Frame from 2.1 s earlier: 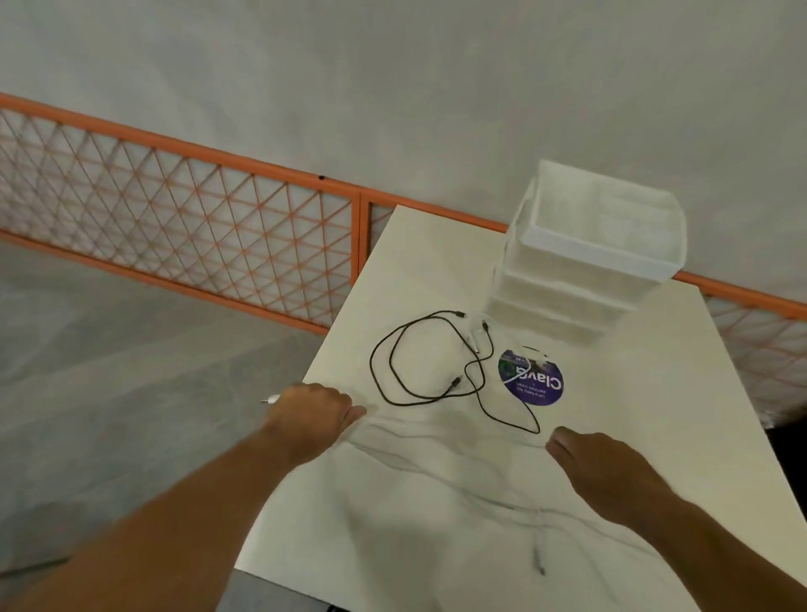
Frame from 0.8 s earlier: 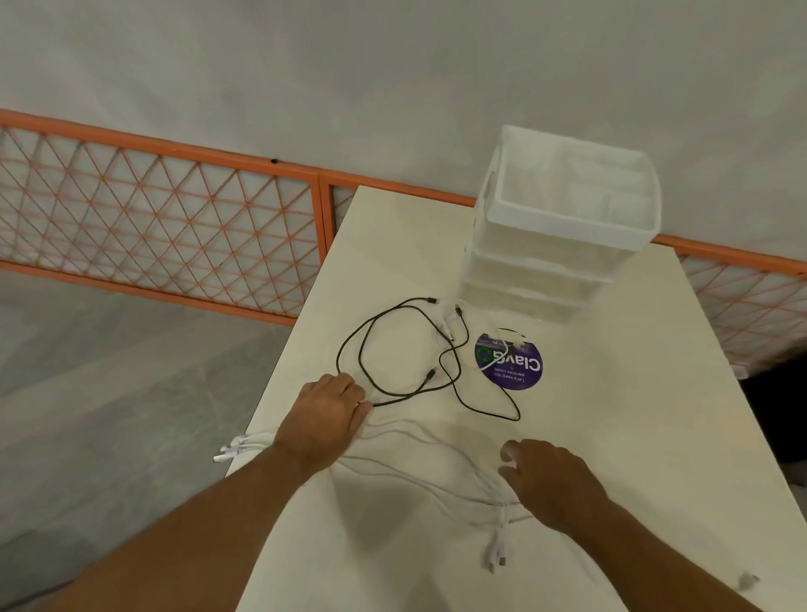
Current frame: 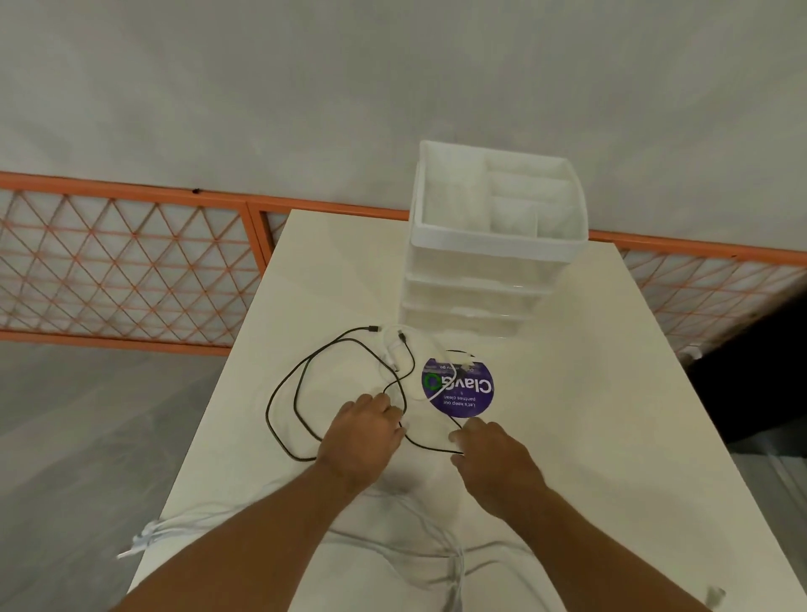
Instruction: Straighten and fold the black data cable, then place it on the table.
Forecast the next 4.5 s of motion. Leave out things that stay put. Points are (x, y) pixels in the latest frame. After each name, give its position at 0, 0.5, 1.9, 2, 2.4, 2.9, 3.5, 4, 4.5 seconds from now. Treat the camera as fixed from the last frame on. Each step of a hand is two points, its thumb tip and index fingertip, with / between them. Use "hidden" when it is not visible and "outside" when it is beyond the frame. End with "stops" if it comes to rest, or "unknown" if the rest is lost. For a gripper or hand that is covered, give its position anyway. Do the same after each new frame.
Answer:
short black data cable: (422, 447) (431, 400) (664, 421) (704, 410) (584, 273) (585, 234) (520, 214) (475, 245) (386, 310)
left hand: (395, 444)/(387, 433) (425, 382)/(423, 388) (575, 197)/(543, 237) (583, 207)/(529, 242) (576, 285)/(520, 306) (493, 222)/(443, 257) (514, 178)/(487, 253) (420, 197)/(364, 242) (306, 271)/(269, 313)
right hand: (454, 449)/(451, 433) (467, 388)/(464, 396) (605, 245)/(583, 283) (599, 240)/(600, 291) (585, 259)/(619, 299) (670, 221)/(675, 266) (530, 211)/(549, 267) (587, 226)/(621, 284) (548, 298)/(541, 336)

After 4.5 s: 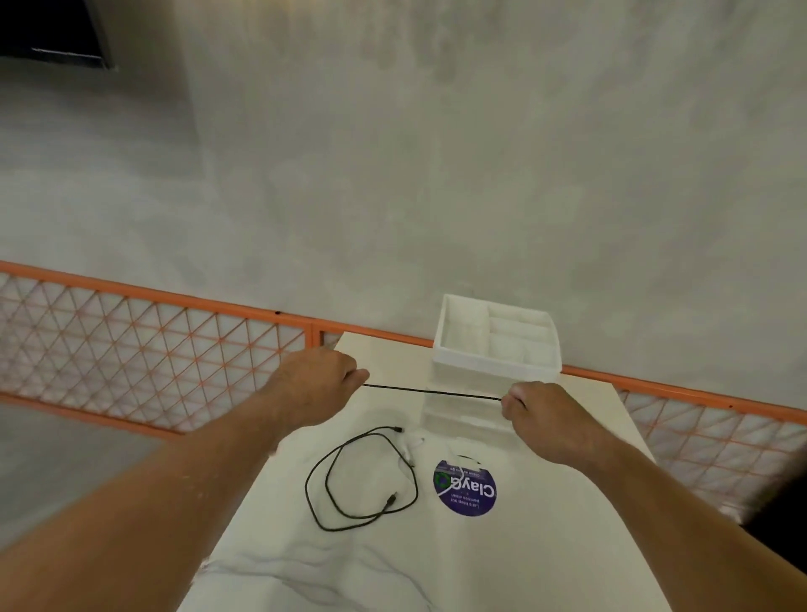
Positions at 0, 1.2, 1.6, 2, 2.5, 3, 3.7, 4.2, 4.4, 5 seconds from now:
short black data cable: (410, 390) (317, 491) (362, 553) (366, 577) (356, 593) (356, 593) (356, 593) hidden hidden hidden
thin white data cable: (454, 483) (454, 483) (454, 483) (454, 483) (454, 483) (444, 481) (446, 454) (426, 389) (434, 368) (456, 334)
left hand: (367, 362)/(342, 385) (276, 458)/(245, 484) (332, 531)/(313, 548) (336, 569)/(330, 569) (366, 545)/(354, 545) (381, 496)/(374, 501) (375, 455)/(372, 458) (418, 367)/(428, 378) (427, 357)/(434, 366) (449, 312)/(443, 329)
right hand: (510, 395)/(508, 421) (404, 502)/(410, 528) (469, 554)/(475, 579) (483, 580)/(485, 597) (483, 596)/outside (442, 495)/(448, 507) (412, 458)/(408, 458) (425, 380)/(417, 375) (437, 361)/(431, 354) (467, 325)/(471, 349)

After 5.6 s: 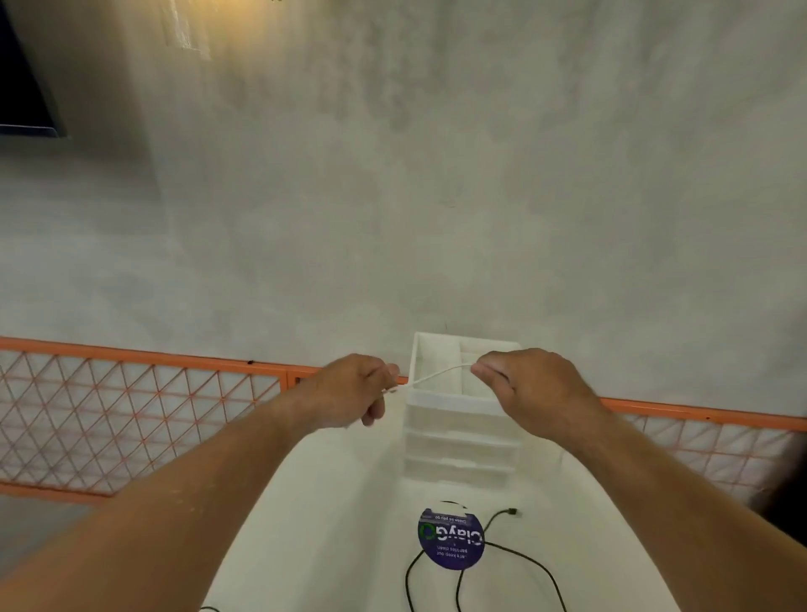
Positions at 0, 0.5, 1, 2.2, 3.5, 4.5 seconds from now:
thin white data cable: (441, 371) (441, 374) (439, 346) (449, 358) (449, 324) (421, 362)
left hand: (396, 365)/(391, 397) (403, 368)/(410, 388) (345, 349)/(374, 338) (439, 346)/(416, 381) (419, 307)/(402, 337) (351, 359)/(359, 367)
right hand: (476, 362)/(497, 387) (465, 355)/(501, 385) (491, 337)/(527, 372) (461, 342)/(487, 371) (500, 319)/(492, 299) (473, 357)/(502, 391)

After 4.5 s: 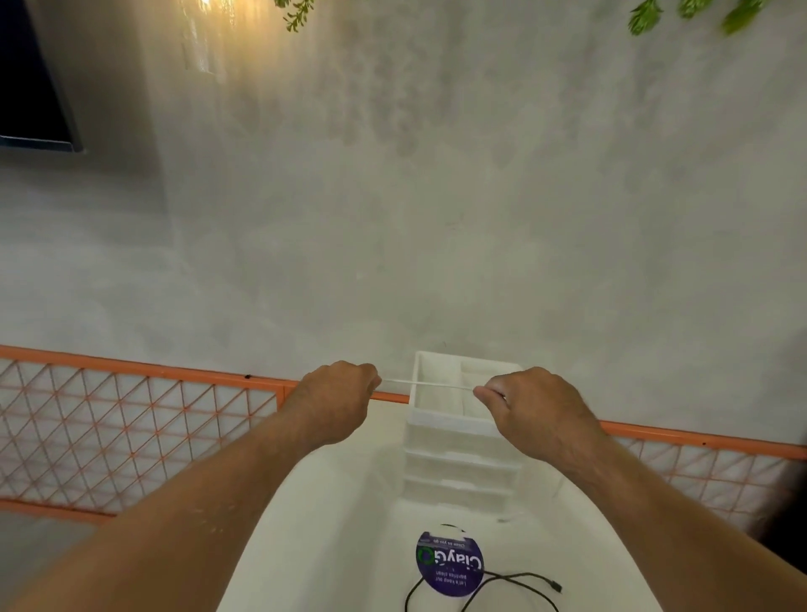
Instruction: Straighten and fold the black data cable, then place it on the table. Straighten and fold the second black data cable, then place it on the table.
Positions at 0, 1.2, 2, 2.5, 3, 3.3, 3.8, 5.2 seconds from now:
thin white data cable: (429, 384) outside outside outside outside outside hidden hidden
long black data cable: (498, 580) (498, 580) (498, 580) (505, 598) (507, 560) (494, 548) (501, 538) (589, 460)
left hand: (358, 379)/(365, 387) outside outside outside (418, 538)/(425, 574) (464, 514)/(475, 542) (489, 407)/(485, 443) (384, 341)/(362, 353)
right hand: (480, 380)/(508, 414) outside outside outside (452, 556)/(447, 577) (454, 547)/(454, 579) (518, 433)/(500, 437) (527, 359)/(563, 393)

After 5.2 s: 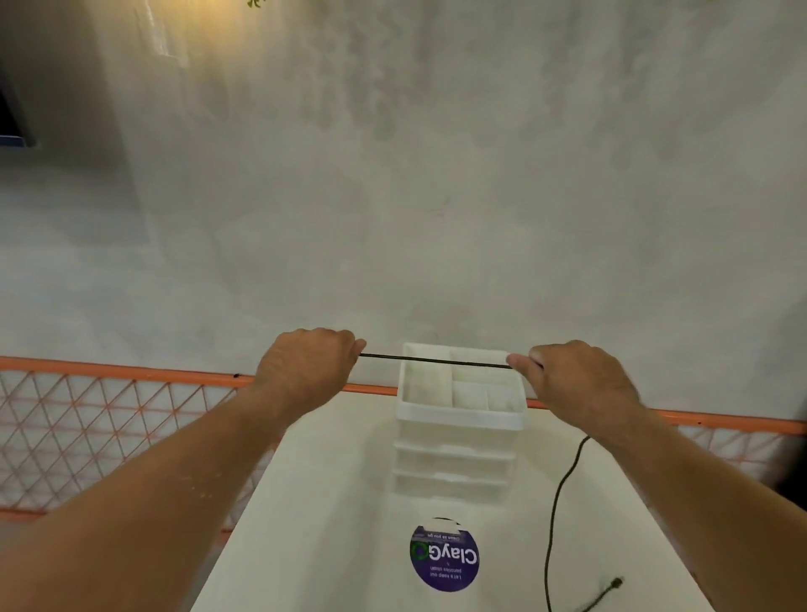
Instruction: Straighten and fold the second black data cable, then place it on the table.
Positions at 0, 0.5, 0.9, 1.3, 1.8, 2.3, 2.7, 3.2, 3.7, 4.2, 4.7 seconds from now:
long black data cable: (580, 448) (503, 336) (448, 308) (459, 295) (460, 330) (411, 356) (380, 343) (447, 326) (440, 362) (377, 347) (342, 454)
left hand: (361, 334)/(339, 348) (285, 327)/(264, 358) (427, 306)/(451, 334) (443, 280)/(446, 313) (450, 302)/(426, 341) (299, 330)/(273, 365) (250, 318)/(230, 356) (437, 311)/(456, 345) (422, 330)/(396, 368) (341, 317)/(315, 356) (355, 346)/(347, 380)
right hand: (511, 347)/(549, 381) (532, 321)/(568, 360) (456, 295)/(466, 324) (468, 287)/(472, 316) (473, 317)/(499, 352) (524, 349)/(549, 384) (530, 333)/(559, 375) (457, 310)/(463, 342) (481, 349)/(498, 369) (517, 348)/(539, 375) (510, 346)/(513, 383)

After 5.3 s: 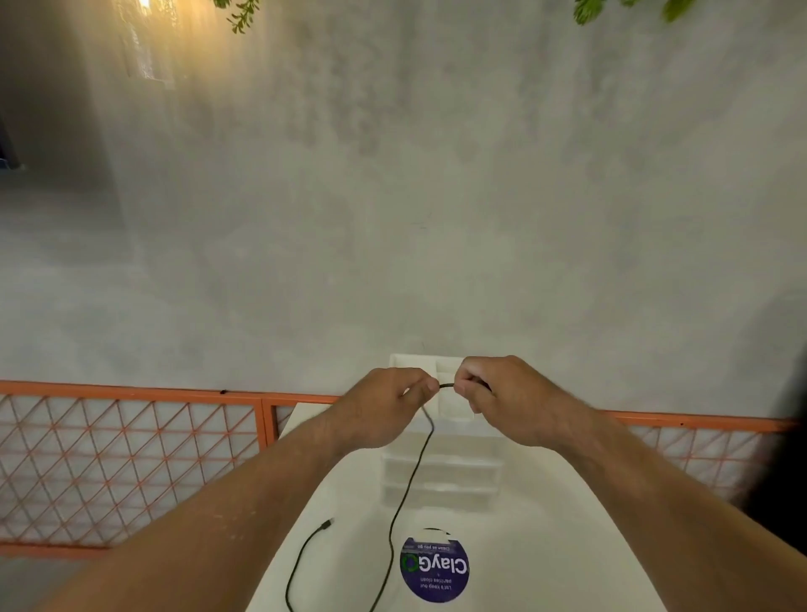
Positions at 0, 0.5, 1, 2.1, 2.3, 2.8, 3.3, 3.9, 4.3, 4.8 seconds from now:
long black data cable: (397, 515) (304, 406) (321, 517) (320, 513) (314, 519) (416, 363) (401, 349) (417, 355) (428, 358) (441, 348)
left hand: (433, 378)/(434, 401) (442, 359)/(439, 385) (444, 366)/(448, 396) (417, 344)/(407, 365) (419, 350)/(405, 364) (389, 359)/(374, 372) (366, 349)/(353, 366) (410, 339)/(381, 370) (375, 342)/(342, 369) (348, 336)/(311, 367)
right hand: (462, 380)/(466, 401) (465, 361)/(464, 379) (458, 375)/(455, 393) (451, 351)/(442, 373) (445, 345)/(467, 380) (488, 352)/(514, 387) (526, 366)/(527, 394) (431, 339)/(437, 370) (497, 345)/(525, 376) (545, 336)/(570, 369)

